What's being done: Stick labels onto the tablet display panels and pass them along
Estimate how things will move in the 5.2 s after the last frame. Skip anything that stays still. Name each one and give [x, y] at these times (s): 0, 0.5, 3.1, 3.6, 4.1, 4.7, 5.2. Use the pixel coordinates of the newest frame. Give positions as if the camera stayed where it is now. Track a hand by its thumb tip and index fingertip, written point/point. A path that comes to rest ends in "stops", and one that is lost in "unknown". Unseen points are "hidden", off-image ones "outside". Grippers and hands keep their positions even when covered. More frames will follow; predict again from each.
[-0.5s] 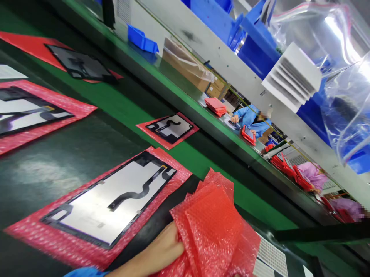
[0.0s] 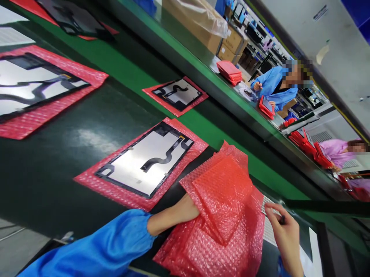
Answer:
black tweezers: [276, 213] [274, 193] [264, 246] hidden hidden hidden hidden
stack of red bubble wrap sleeves: [221, 196] [231, 197] [243, 208] [243, 206] [244, 205] [230, 190] [225, 183]
red bubble wrap sleeve: hidden hidden [240, 164] [240, 164] [240, 164] [233, 157] [230, 154]
left hand: [214, 198]/[218, 185] [215, 194]/[225, 188] unknown
right hand: [265, 208]/[266, 206] [258, 187]/[262, 178] [250, 240]/[257, 212] unknown

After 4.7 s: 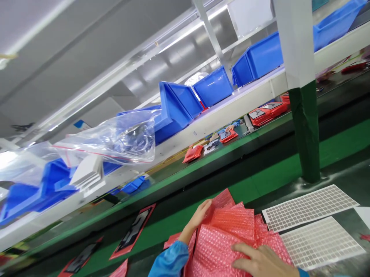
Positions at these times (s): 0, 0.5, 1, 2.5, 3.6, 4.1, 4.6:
black tweezers: hidden hidden outside [289, 219] [271, 233] [284, 246] outside
stack of red bubble wrap sleeves: [225, 246] [228, 240] outside outside outside outside outside
red bubble wrap sleeve: [221, 204] [223, 202] [186, 183] hidden hidden hidden hidden
red bubble wrap sleeve: hidden hidden outside outside outside outside [217, 267]
left hand: [211, 201]/[215, 202] [224, 200]/[220, 202] [166, 177]/[169, 181] [201, 252]/[202, 237] [211, 251]/[211, 229] [205, 252]/[203, 234] [215, 246]/[213, 228]
right hand: outside/[234, 269] outside/[238, 271] outside/[242, 276] [272, 220]/[272, 213] [259, 240]/[262, 222] [255, 240]/[268, 235] outside

